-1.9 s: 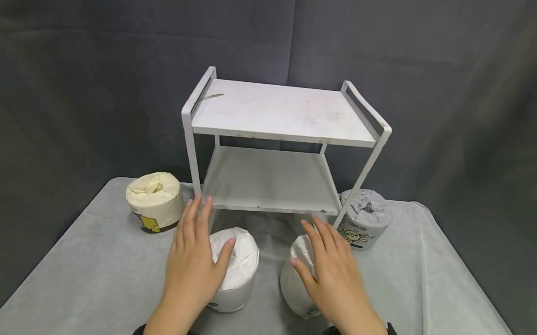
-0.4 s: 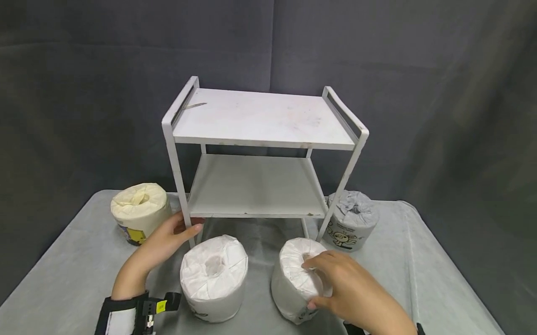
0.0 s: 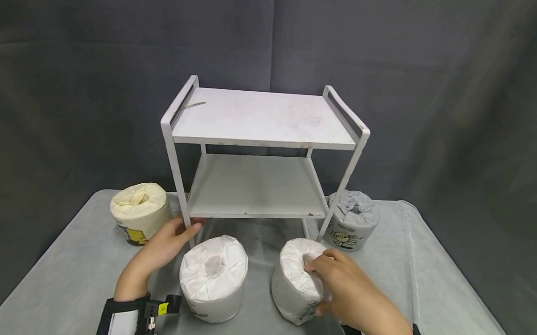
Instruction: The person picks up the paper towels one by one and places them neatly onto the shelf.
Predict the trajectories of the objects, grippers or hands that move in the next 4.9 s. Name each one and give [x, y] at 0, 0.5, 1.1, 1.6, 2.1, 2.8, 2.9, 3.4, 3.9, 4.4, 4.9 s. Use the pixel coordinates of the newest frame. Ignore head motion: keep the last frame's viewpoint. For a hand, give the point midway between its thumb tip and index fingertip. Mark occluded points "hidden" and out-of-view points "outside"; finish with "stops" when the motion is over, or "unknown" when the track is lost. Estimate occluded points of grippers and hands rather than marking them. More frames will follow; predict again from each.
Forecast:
white wrapped paper roll: [300, 281] [300, 280] [300, 280] [303, 281] [314, 278] [310, 255] [308, 251] [300, 223] [290, 212] [286, 196] [283, 187]
right hand: [311, 285] [308, 285] [305, 281] [308, 280] [316, 274] [313, 255] [312, 250] [304, 226] [293, 217] [286, 202] [284, 189]

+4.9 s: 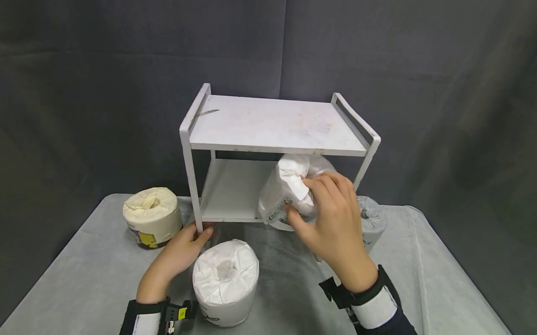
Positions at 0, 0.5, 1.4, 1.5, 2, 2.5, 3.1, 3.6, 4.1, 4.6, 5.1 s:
white wrapped paper roll: [295, 192] [295, 184] [296, 175] [296, 175] [298, 174] [297, 174] [297, 174] [297, 174] [297, 174] [298, 174] [306, 175]
right hand: [296, 194] [295, 184] [292, 167] [291, 166] [289, 164] [290, 167] [301, 169] [308, 167] [306, 168] [300, 170] [293, 167]

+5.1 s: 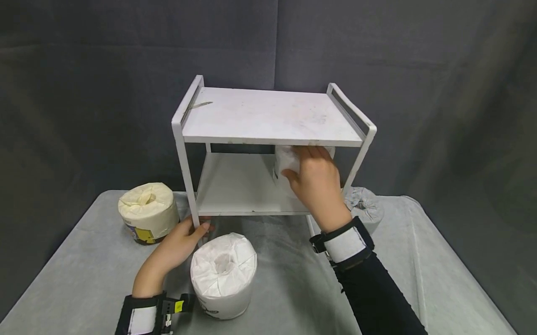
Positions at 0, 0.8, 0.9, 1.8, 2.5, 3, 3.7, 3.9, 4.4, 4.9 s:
right hand: [289, 160] [287, 157] [287, 157] [291, 158] [289, 191] [278, 213] [238, 253] [232, 260] [224, 271] [219, 282]

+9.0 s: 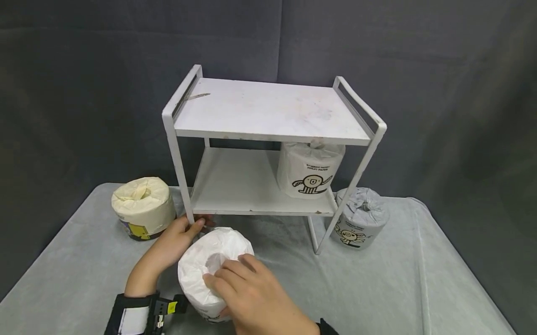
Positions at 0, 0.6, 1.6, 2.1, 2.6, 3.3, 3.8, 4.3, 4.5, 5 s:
white wrapped paper roll: [216, 274] [216, 272] [229, 250] [235, 240] [229, 218] [233, 196] [231, 189] [231, 186] [232, 183] [233, 176]
right hand: [221, 284] [223, 287] [242, 266] [244, 257] [232, 237] [236, 210] [236, 198] [236, 187] [236, 184] [237, 177]

